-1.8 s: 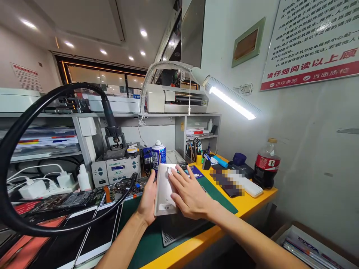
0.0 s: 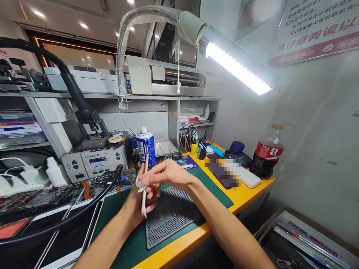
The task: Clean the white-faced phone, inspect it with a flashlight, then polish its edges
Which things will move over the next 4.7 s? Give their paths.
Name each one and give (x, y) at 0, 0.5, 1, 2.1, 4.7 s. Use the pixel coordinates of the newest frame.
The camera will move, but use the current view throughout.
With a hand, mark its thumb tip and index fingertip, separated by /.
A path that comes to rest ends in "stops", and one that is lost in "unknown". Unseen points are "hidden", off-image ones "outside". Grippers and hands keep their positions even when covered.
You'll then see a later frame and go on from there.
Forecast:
white-faced phone with gold back: (145, 191) (147, 196) (145, 190) (151, 197) (163, 197)
small white cleaning wipe: (140, 184) (142, 171) (129, 199) (147, 162) hidden
left hand: (153, 173)/(153, 182) (154, 172)/(155, 186) (145, 169)/(158, 177) (149, 168)/(158, 187) (159, 171)/(162, 175)
right hand: (144, 184)/(139, 183) (143, 171)/(143, 171) (125, 206)/(138, 202) (148, 163)/(148, 166) unknown

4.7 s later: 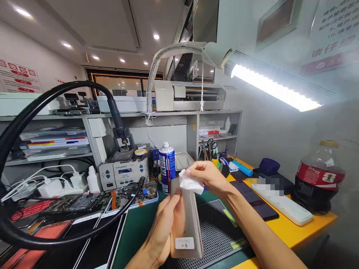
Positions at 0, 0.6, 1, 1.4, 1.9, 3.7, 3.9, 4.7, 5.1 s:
white-faced phone with gold back: (186, 220) (180, 213) (180, 214) (178, 208) (178, 214) hidden hidden (176, 213) (181, 214)
small white cleaning wipe: hidden (176, 187) (175, 182) (183, 176) (179, 178) (168, 206) (170, 207) (185, 175) (188, 177)
left hand: (182, 189)/(184, 194) (175, 186)/(182, 189) (173, 184)/(188, 194) (171, 184)/(192, 191) (166, 184)/(192, 195) unknown

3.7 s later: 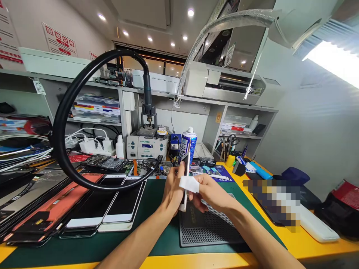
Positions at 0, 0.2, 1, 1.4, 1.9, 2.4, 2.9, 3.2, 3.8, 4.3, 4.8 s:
white-faced phone with gold back: hidden hidden (195, 192) (201, 194) (200, 192) (198, 195) (199, 194) (198, 194) (198, 180) (194, 177) (194, 176)
small white cleaning wipe: (189, 184) (191, 185) (209, 161) (210, 164) (211, 165) (212, 175) (206, 172) (211, 176) (214, 159) (216, 166) (209, 161)
right hand: (189, 191)/(191, 200) (191, 192)/(193, 202) (207, 163)/(213, 177) (206, 161)/(215, 177) (209, 165)/(219, 181) (213, 178)/(219, 186) (207, 177)/(214, 186) (213, 179)/(219, 189) (213, 161)/(216, 171) (216, 164)/(228, 171) (206, 162)/(212, 170)

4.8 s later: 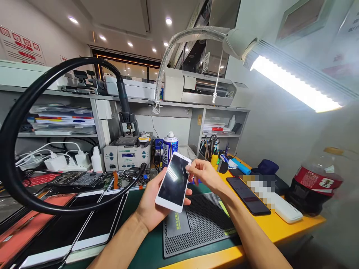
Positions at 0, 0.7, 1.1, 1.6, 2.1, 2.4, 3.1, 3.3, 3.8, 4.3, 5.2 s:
small white cleaning wipe: (189, 164) (193, 163) (178, 194) (191, 162) (181, 190) (180, 186) (176, 196) (181, 177) (188, 163) (176, 191) (179, 170)
left hand: (170, 168)/(186, 172) (171, 170)/(187, 172) (170, 169)/(184, 169) (173, 171)/(187, 173) (183, 182)/(183, 175) (176, 172)/(181, 171) (166, 167)/(178, 168) (169, 169)/(182, 173) (171, 169)/(185, 175) (166, 168)/(176, 169) (169, 169)/(183, 170)
right hand: (186, 166)/(193, 172) (188, 159)/(199, 176) (174, 201)/(183, 202) (185, 162)/(189, 171) (176, 194)/(182, 195) (178, 188)/(181, 185) (177, 202)/(175, 189) (179, 180)/(179, 172) (186, 165)/(183, 166) (176, 194)/(173, 170) (176, 172)/(181, 180)

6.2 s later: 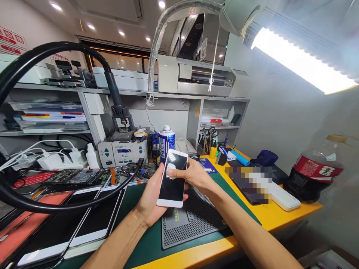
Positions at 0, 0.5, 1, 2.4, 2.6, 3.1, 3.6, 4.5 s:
white-faced phone with gold back: (173, 179) (173, 180) (178, 185) (182, 195) (179, 198) (176, 196) (174, 194) (179, 199)
small white cleaning wipe: (171, 170) (166, 190) (179, 160) (189, 158) (176, 180) (176, 185) (177, 176) (183, 182)
left hand: (167, 165)/(182, 167) (165, 164)/(182, 166) (165, 164)/(187, 173) (173, 167)/(197, 185) (170, 166)/(193, 185) (167, 166)/(190, 184) (170, 165)/(188, 181) (182, 182)/(191, 189)
right hand: (169, 172)/(173, 166) (166, 197)/(182, 151) (175, 165)/(186, 150) (189, 150)/(189, 154) (175, 165)/(177, 167) (173, 179)/(172, 165) (175, 168)/(173, 169) (183, 161)/(185, 171)

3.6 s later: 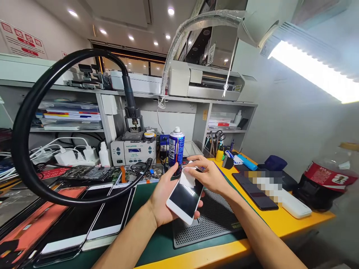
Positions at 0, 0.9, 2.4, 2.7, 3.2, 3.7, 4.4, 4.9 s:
white-faced phone with gold back: (186, 194) (189, 199) (187, 191) (187, 191) (189, 191) (187, 188) (184, 187) (183, 180)
small white cleaning wipe: (188, 176) (193, 183) (189, 181) (189, 182) (191, 167) (180, 173) (177, 198) (182, 179)
left hand: (181, 166)/(200, 182) (192, 183)/(200, 190) (188, 175)/(200, 184) (189, 179)/(198, 187) (183, 166)/(202, 182) (178, 163)/(198, 180) (176, 164)/(194, 170) (170, 162)/(191, 167)
right hand: (186, 169)/(184, 170) (194, 162)/(195, 172) (188, 181)/(187, 163) (190, 180)/(188, 164) (191, 162)/(191, 172) (181, 168)/(191, 168) (175, 196)/(185, 157) (182, 177)/(185, 157)

